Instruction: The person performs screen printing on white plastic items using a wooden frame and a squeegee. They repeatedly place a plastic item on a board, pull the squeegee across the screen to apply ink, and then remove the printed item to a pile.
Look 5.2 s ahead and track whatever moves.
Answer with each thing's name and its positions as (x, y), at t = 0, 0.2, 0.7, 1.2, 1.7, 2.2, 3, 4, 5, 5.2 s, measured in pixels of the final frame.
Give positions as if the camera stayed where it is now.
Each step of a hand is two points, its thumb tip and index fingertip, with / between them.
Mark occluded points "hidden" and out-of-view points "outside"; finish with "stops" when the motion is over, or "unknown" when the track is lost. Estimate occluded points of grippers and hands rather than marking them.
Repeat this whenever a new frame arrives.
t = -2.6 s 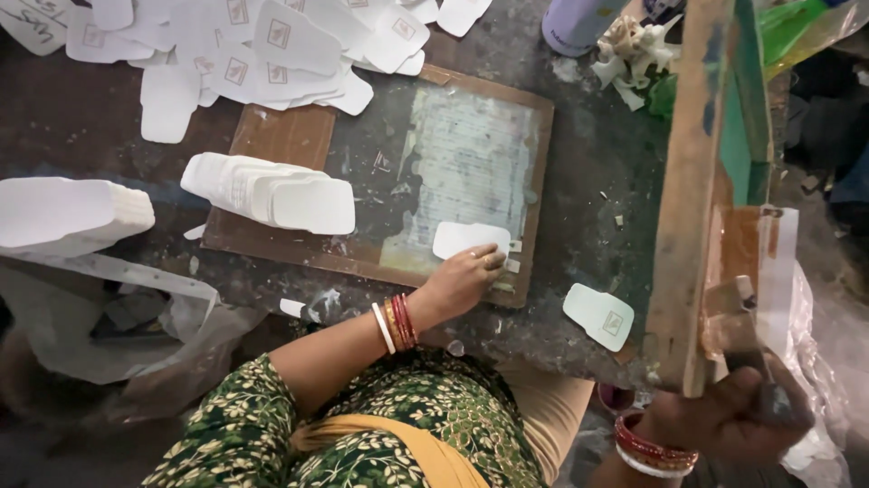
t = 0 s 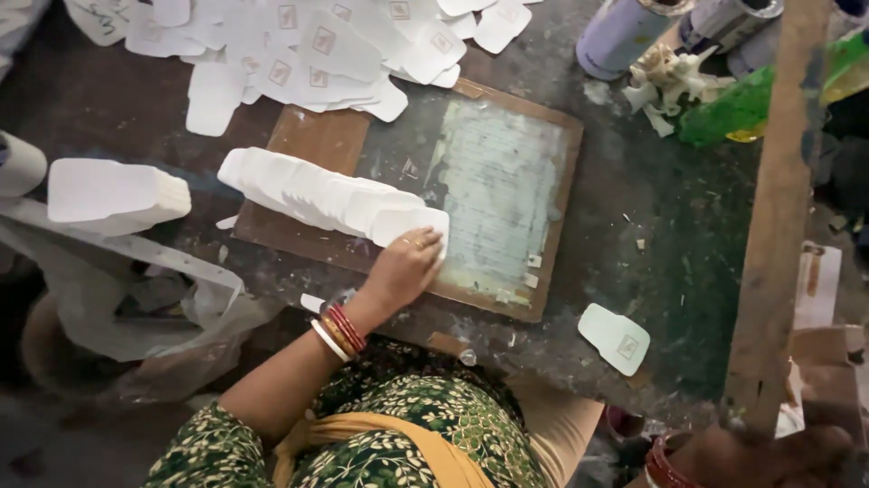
wooden screen printing frame with green mesh: (785, 217) (780, 214) (774, 222) (676, 213) (617, 233) (688, 215) (755, 209) (762, 221) (623, 225) (621, 232)
small ink-covered squeegee: (828, 373) (820, 365) (816, 373) (636, 340) (516, 242) (656, 338) (782, 359) (788, 362) (540, 297) (529, 256)
flat white plastic piece: (411, 226) (442, 239) (497, 246) (478, 234) (478, 234) (488, 259) (372, 86) stops
flat white plastic piece: hidden (401, 221) (401, 221) (401, 221) (401, 221) (401, 221) (404, 224) (492, 242) (466, 236) (466, 236)
left hand: (441, 259)/(441, 244) (458, 275)/(458, 266) (500, 291)/(517, 279) (502, 329)/(517, 323) (462, 329)/(436, 309) (487, 267)/(484, 246) (434, 249)/(431, 235) (504, 286)/(513, 279) (469, 318)/(439, 305) (469, 320)/(440, 302)
right hand: (839, 420)/(807, 393) (800, 441)/(835, 422) (818, 433)/(837, 422) (593, 352)/(605, 338) (516, 258)/(510, 249) (663, 363)/(677, 351) (775, 417)/(802, 402) (799, 411)/(823, 408) (535, 289)/(539, 288) (519, 257)/(525, 257)

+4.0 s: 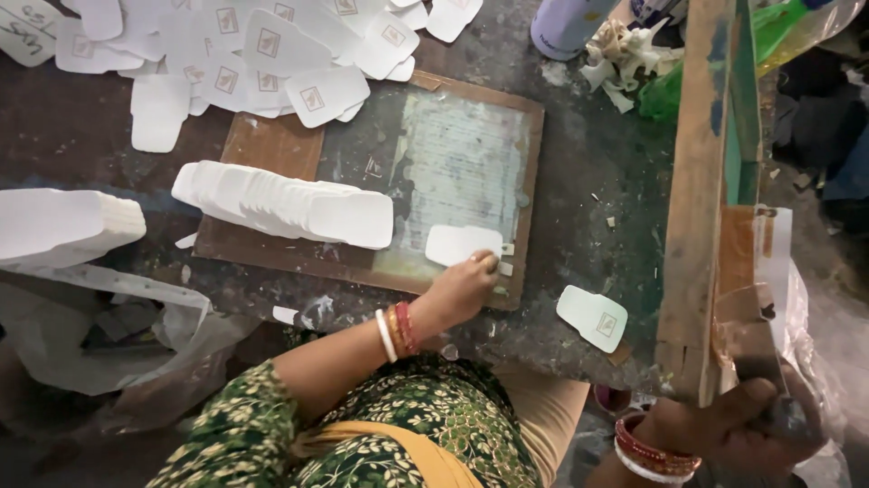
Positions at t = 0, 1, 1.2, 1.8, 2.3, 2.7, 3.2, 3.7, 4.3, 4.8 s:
wooden screen printing frame with green mesh: (717, 203) (592, 215) (591, 223) (597, 215) (705, 189) (712, 198) (712, 202) (715, 205) (600, 219) (602, 209)
small ink-covered squeegee: (754, 339) (517, 295) (503, 255) (515, 305) (758, 327) (752, 338) (754, 338) (756, 338) (494, 242) (504, 294)
flat white plastic piece: (463, 245) (431, 244) (431, 244) (431, 244) (468, 266) (248, 5) stops
flat white plastic piece: (350, 217) (350, 217) (350, 217) (350, 217) (350, 217) (358, 229) (453, 248) (463, 249) (442, 240) (442, 240)
left hand: (482, 286)/(491, 278) (450, 321)/(420, 312) (451, 324)/(421, 308) (467, 342)/(441, 328) (452, 243)/(451, 239) (390, 257)/(385, 232) (476, 278)/(483, 262) (484, 285)/(497, 275) (453, 323)/(424, 306) (461, 331)/(442, 315)
right hand: (766, 387)/(789, 381) (511, 287)/(516, 285) (493, 256)/(500, 256) (508, 315)/(509, 301) (754, 379)/(765, 374) (750, 372)/(757, 357) (760, 383)/(781, 375) (761, 383)/(783, 373) (499, 262)/(489, 244) (502, 311)/(503, 295)

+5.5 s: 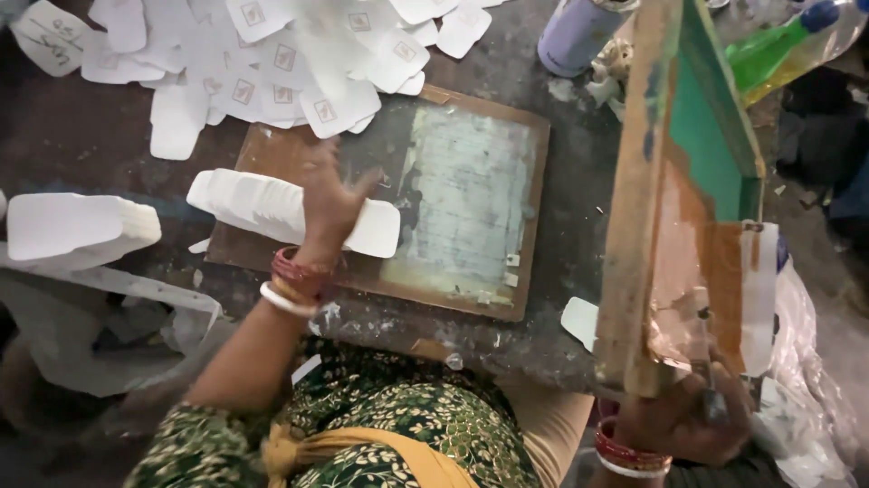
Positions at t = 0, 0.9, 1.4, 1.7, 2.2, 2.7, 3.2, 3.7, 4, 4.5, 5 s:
wooden screen printing frame with green mesh: (679, 210) (703, 205) (678, 213) (595, 236) (592, 225) (636, 221) (681, 218) (688, 208) (693, 208) (697, 210) (637, 216)
small ink-covered squeegee: (690, 342) (732, 341) (687, 330) (495, 292) (482, 291) (602, 330) (686, 344) (712, 344) (720, 349) (723, 336) (578, 316)
flat white plastic piece: (326, 47) (262, 29) (262, 29) (262, 29) (262, 29) (262, 29) hidden hidden hidden hidden hidden
flat white plastic piece: (363, 226) (468, 247) (438, 249) (438, 249) (438, 249) (474, 268) (264, 43) stops
flat white plastic piece: hidden (354, 225) (354, 225) (354, 225) (354, 225) (354, 225) (357, 228) (444, 263) (470, 248) (473, 256) (442, 255)
left hand: (371, 164)/(331, 138) (483, 281)/(500, 268) (486, 319)/(502, 309) (458, 342)/(428, 318) (445, 333)/(419, 309) (459, 261)/(450, 242) (391, 261)/(389, 229) (478, 289)/(481, 281) (492, 285)/(504, 278) (495, 294)/(506, 282) (485, 330)/(496, 325)
right hand: (698, 379)/(715, 374) (746, 380)/(764, 380) (704, 363)/(723, 356) (505, 312)/(504, 293) (485, 316)/(474, 300) (618, 352)/(630, 344) (693, 381)/(715, 377) (721, 386)/(745, 384) (728, 394)/(750, 389) (732, 382)/(755, 378) (594, 330)/(603, 321)

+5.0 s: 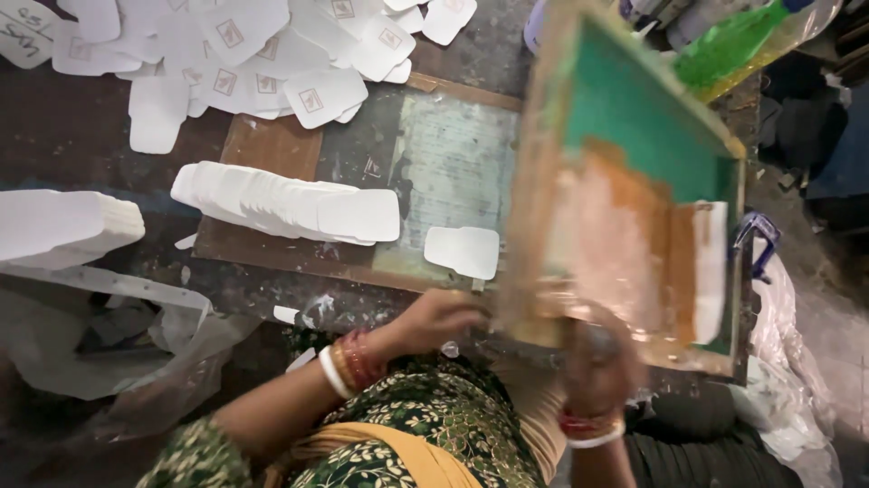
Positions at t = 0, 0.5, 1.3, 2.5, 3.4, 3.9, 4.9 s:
wooden screen printing frame with green mesh: (627, 203) (585, 220) (582, 222) (663, 189) (681, 199) (676, 198) (685, 201)
small ink-covered squeegee: (570, 305) (549, 241) (491, 243) (700, 321) (705, 327) stops
flat white plastic piece: (462, 251) (462, 251) (462, 251) (321, 85) (286, 87) stops
flat white plastic piece: (358, 214) (358, 214) (358, 214) (358, 214) (446, 221) (453, 251) (463, 248)
left hand: (477, 321)/(488, 315) (449, 330)/(420, 313) (447, 327)/(417, 308) (381, 191)/(365, 174) (472, 249)/(486, 239) (476, 284)/(491, 277) (491, 280)/(496, 275)
right hand: (587, 318)/(595, 309) (539, 235)/(547, 235) (490, 242)/(497, 241) (708, 361)/(726, 361) (720, 368)/(733, 359) (714, 361)/(735, 356) (722, 358)/(738, 351)

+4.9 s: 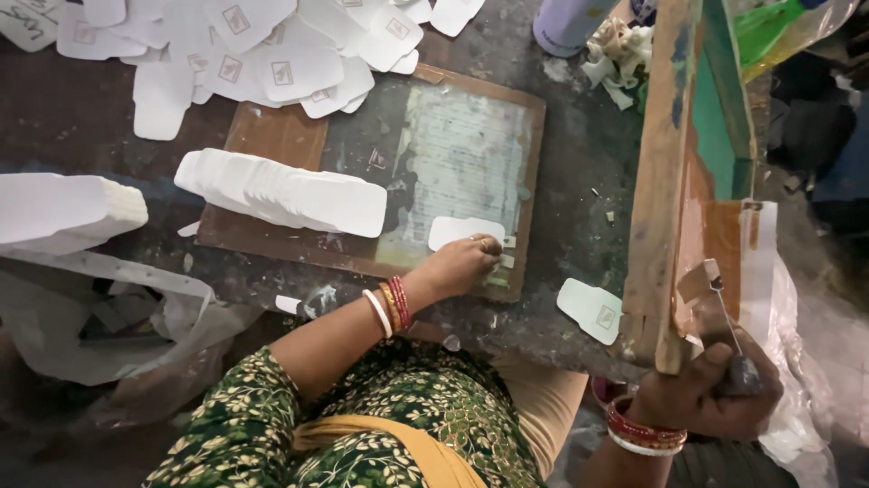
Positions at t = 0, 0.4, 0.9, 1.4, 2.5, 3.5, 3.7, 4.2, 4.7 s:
wooden screen printing frame with green mesh: (690, 190) (617, 193) (589, 210) (646, 190) (704, 191) (597, 216) (586, 216) (588, 208) (655, 187)
small ink-covered squeegee: (710, 309) (554, 292) (487, 239) (631, 306) (743, 337) (514, 296) (493, 239) (503, 296) (653, 317)
flat white plastic piece: (467, 236) (440, 234) (440, 234) (463, 249) (316, 101) stops
flat white plastic piece: (345, 205) (345, 205) (345, 205) (345, 205) (429, 247) (435, 238) (435, 238) (435, 238) (466, 252)
left hand: (493, 270)/(498, 265) (474, 313)/(477, 311) (444, 319)/(418, 300) (470, 281)/(472, 258) (448, 278)/(457, 263) (462, 308)/(453, 309) (446, 320)/(416, 303) (458, 333)/(435, 312) (450, 241)/(447, 235)
right hand: (724, 345)/(740, 339) (567, 308)/(580, 295) (487, 253)/(479, 235) (618, 334)/(638, 320) (742, 394)/(768, 380) (515, 301)/(520, 287) (497, 241)/(501, 235) (504, 309)/(505, 294) (656, 350)/(675, 343)

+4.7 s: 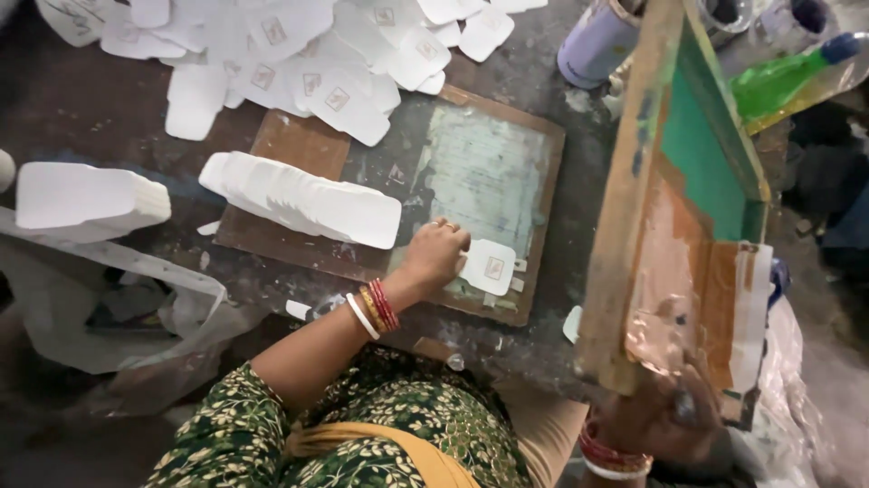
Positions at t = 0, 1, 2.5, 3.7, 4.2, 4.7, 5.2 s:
wooden screen printing frame with green mesh: (679, 217) (706, 218) (596, 235) (683, 211) (696, 213) (709, 215) (722, 224)
small ink-covered squeegee: (668, 346) (717, 351) (553, 299) (680, 333) (706, 342) (734, 351) (746, 360)
flat white plastic piece: (482, 264) (359, 27) (359, 27) (359, 27) hidden hidden hidden
flat white plastic piece: (361, 217) (375, 211) (444, 247) (482, 259) (321, 43) (303, 38) (303, 38)
flat white plastic piece: hidden hidden (354, 209) (354, 209) (354, 209) (429, 252) (479, 258)
left hand: (464, 253)/(461, 246) (407, 239)/(409, 231) (450, 337)/(420, 322) (464, 255)/(450, 230) (370, 198)/(351, 179) (455, 290)/(452, 280) (486, 301)/(504, 285)
right hand: (671, 378)/(688, 373) (723, 390)/(737, 387) (543, 300)/(551, 298) (677, 369)/(688, 360) unknown

